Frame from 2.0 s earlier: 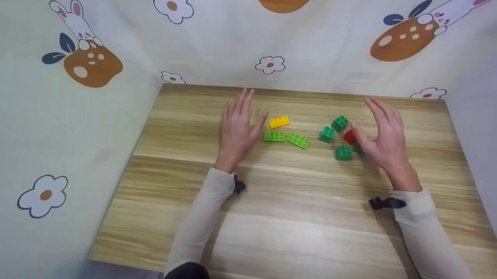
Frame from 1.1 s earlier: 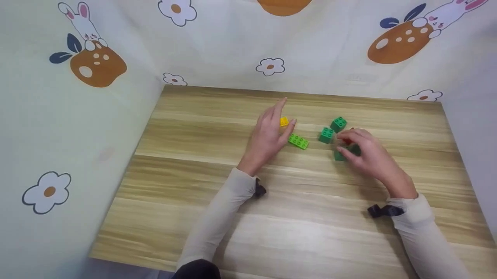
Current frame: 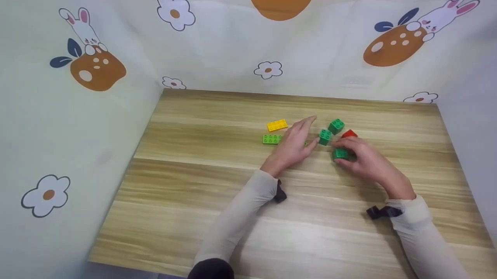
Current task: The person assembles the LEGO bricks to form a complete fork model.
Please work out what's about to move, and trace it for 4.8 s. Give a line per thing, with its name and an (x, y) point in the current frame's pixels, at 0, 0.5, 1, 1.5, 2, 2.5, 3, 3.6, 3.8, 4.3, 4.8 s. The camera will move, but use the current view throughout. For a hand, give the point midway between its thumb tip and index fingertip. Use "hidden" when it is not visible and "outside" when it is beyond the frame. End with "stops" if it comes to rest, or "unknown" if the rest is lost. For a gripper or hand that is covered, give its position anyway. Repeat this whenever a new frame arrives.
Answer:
dark green square brick: (325, 137) (325, 137) (324, 137) (322, 137) (313, 144) (305, 154) (301, 154) stops
dark green square brick: (340, 154) (339, 154) (338, 154) (337, 153) (336, 149) (331, 146) (325, 146) (314, 148) (310, 149) (305, 150) (303, 149)
left hand: (315, 130) (319, 135) (321, 137) (318, 138) (309, 145) (301, 155) (296, 155) stops
right hand: (330, 156) (331, 157) (332, 157) (331, 155) (329, 150) (324, 148) (318, 150) (309, 152) (305, 151) (298, 152) (300, 151)

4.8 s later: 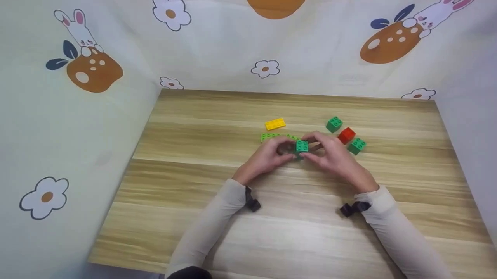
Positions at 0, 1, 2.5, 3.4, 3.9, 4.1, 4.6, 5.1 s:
left hand: (293, 153) (294, 153) (294, 153) (294, 153) (294, 153) (294, 153) (293, 153) (274, 139)

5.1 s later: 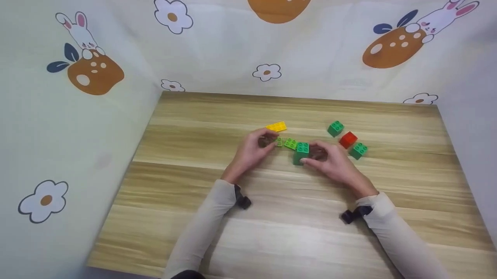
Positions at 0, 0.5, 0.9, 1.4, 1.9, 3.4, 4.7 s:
dark green square brick: (299, 159) (301, 142) (304, 129) stops
dark green square brick: (302, 150) (305, 131) (306, 120) stops
lime green flat plate: (273, 142) (273, 142) (273, 142) (273, 142) (272, 142) (280, 154) (281, 154)
lime green flat plate: (292, 144) (292, 144) (292, 144) (292, 144) (294, 145) (302, 154) (303, 155)
left hand: (275, 142) (263, 140) (263, 140) (263, 140) (264, 142) (272, 157) (273, 157)
right hand: (300, 157) (303, 138) (304, 126) (304, 122) (303, 141) (306, 158) (322, 141)

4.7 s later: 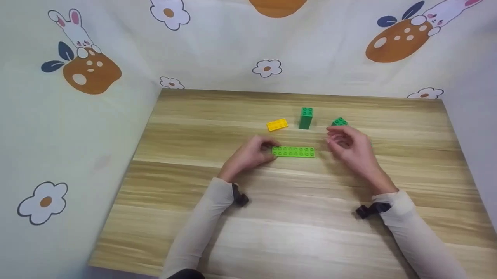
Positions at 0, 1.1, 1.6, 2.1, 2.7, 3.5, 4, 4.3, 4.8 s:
dark green square brick: hidden (364, 146) (362, 145) (362, 141) (345, 139) (321, 147) (313, 148) (312, 148) (311, 144)
right hand: (324, 139) (353, 143) (354, 147) (354, 142) (337, 140) (313, 149) (305, 151) (305, 150) (303, 147)

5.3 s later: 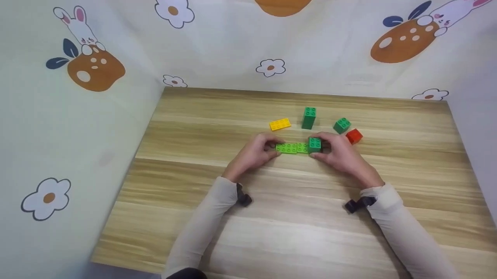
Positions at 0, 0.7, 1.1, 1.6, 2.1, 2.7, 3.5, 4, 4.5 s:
right hand: (307, 150) (307, 151) (308, 152) (308, 151) (305, 150) (318, 138) (345, 136) (347, 137) (342, 139)

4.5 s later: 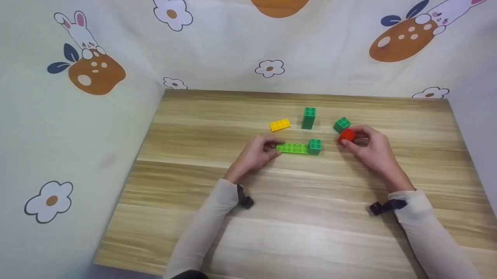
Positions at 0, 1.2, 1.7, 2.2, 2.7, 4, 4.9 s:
red square brick: (346, 136) (316, 130) (306, 132) (303, 138) (301, 142) stops
right hand: (342, 138) (312, 132) (301, 134) (299, 140) (297, 145) (295, 148) (293, 149)

